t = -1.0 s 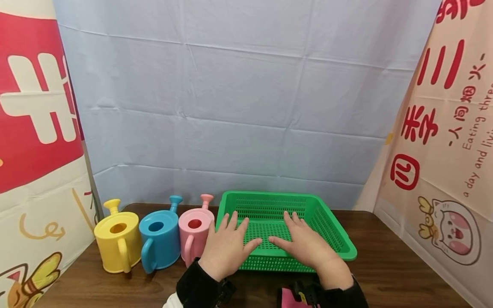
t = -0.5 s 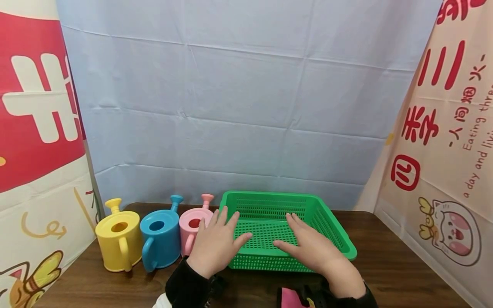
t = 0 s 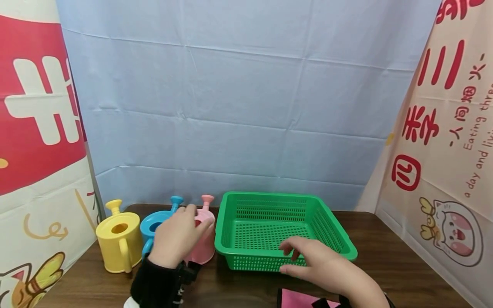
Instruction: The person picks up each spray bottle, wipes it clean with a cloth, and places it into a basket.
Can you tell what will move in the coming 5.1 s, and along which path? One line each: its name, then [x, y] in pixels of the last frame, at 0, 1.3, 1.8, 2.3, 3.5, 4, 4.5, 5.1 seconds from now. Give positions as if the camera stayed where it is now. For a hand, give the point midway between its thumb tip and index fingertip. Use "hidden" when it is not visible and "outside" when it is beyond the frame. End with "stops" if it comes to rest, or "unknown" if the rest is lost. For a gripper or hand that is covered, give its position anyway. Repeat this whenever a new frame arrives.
pink watering can: [203, 240] [201, 235] [198, 199] [248, 204] [271, 212] [263, 205] [280, 223] [265, 194]
pink and black cloth: [299, 299] [299, 299] [266, 306] [307, 255] [307, 218] [290, 235] [310, 218] [300, 220]
left hand: [212, 223] [199, 229] [197, 205] [233, 207] [257, 223] [260, 218] [272, 233] [249, 213]
right hand: [283, 260] [277, 306] [260, 300] [309, 220] [298, 212] [273, 226] [307, 212] [279, 215]

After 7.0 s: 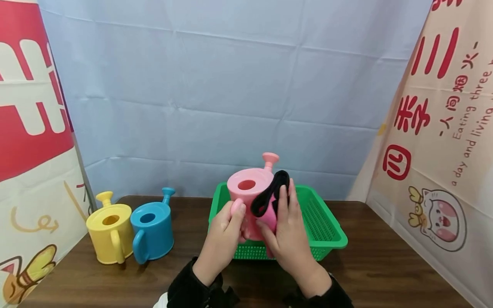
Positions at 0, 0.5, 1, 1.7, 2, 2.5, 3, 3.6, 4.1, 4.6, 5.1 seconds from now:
pink watering can: [248, 199] [250, 205] [244, 197] [259, 204] [247, 193] [244, 190] [253, 200] [257, 200] [242, 185] [252, 192] [260, 198]
pink and black cloth: [270, 203] [273, 208] [263, 209] [287, 207] [268, 202] [259, 207] [278, 204] [287, 206] [256, 207] [277, 201] [289, 205]
left hand: [251, 212] [256, 218] [252, 215] [259, 219] [253, 213] [251, 209] [255, 216] [252, 212] [242, 205] [250, 211] [253, 213]
right hand: [274, 202] [279, 203] [268, 211] [292, 193] [273, 202] [263, 209] [283, 197] [290, 191] [258, 209] [279, 198] [293, 189]

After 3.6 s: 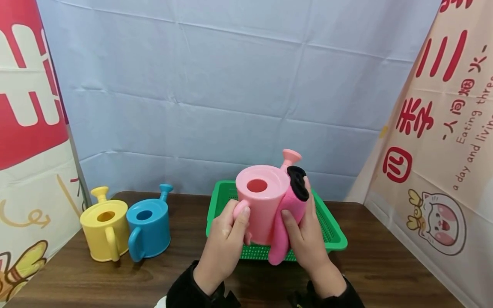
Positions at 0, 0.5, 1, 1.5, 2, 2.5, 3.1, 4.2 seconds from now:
pink watering can: [262, 202] [246, 185] [257, 194] [265, 199] [249, 184] [255, 194] [251, 188] [270, 203]
pink and black cloth: [291, 208] [261, 210] [282, 204] [294, 207] [268, 206] [279, 201] [274, 200] [300, 206]
left hand: [256, 215] [246, 206] [255, 213] [257, 215] [248, 207] [255, 212] [253, 209] [264, 219]
right hand: [295, 192] [263, 211] [285, 200] [298, 191] [271, 207] [287, 198] [278, 205] [307, 189]

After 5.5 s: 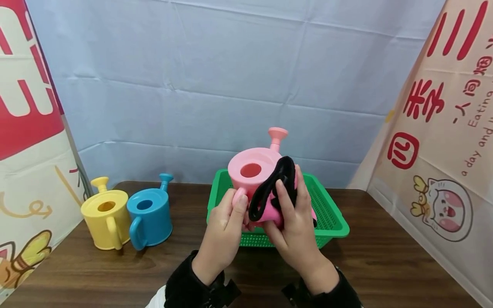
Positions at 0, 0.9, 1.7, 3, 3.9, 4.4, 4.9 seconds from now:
pink watering can: [253, 178] [266, 192] [265, 193] [270, 195] [248, 187] [260, 197] [243, 189]
pink and black cloth: [273, 197] [298, 195] [298, 197] [303, 197] [275, 201] [295, 196] [270, 203]
left hand: [254, 203] [261, 210] [257, 207] [267, 212] [267, 217] [267, 226] [268, 219]
right hand: [276, 197] [304, 182] [305, 181] [308, 177] [272, 199] [295, 183] [267, 202]

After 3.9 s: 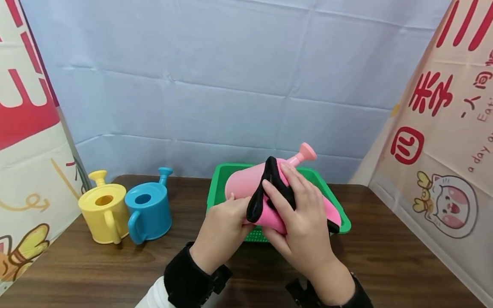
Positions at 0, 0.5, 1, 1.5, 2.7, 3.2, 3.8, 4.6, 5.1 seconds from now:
pink watering can: [247, 183] [260, 194] [243, 185] [254, 190] [253, 175] [269, 184] [269, 194] [262, 192] [262, 192]
pink and black cloth: [275, 198] [296, 194] [270, 201] [290, 192] [285, 188] [312, 187] [319, 175] [309, 178] [307, 177]
left hand: [266, 215] [266, 224] [267, 216] [267, 221] [259, 212] [260, 207] [255, 203] [244, 196] [244, 194]
right hand: [273, 197] [296, 180] [267, 200] [293, 179] [289, 191] [314, 183] [326, 171] [320, 171] [314, 174]

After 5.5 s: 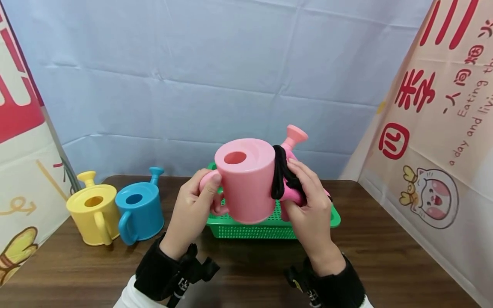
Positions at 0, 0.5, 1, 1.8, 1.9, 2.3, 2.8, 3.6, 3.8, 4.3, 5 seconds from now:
pink watering can: [247, 181] [248, 183] [256, 186] [246, 180] [247, 182] [251, 190] [241, 179] [252, 191] [250, 187] [248, 183] [253, 184]
pink and black cloth: [287, 181] [289, 179] [300, 174] [288, 183] [290, 181] [305, 173] [288, 192] [302, 174] [293, 176] [290, 182] [296, 178]
left hand: [228, 178] [238, 184] [242, 182] [232, 189] [230, 191] [232, 187] [223, 170] [234, 185] [233, 178] [230, 174] [232, 178]
right hand: [291, 176] [296, 174] [309, 166] [294, 176] [299, 173] [313, 170] [294, 185] [310, 172] [302, 177] [300, 179] [304, 176]

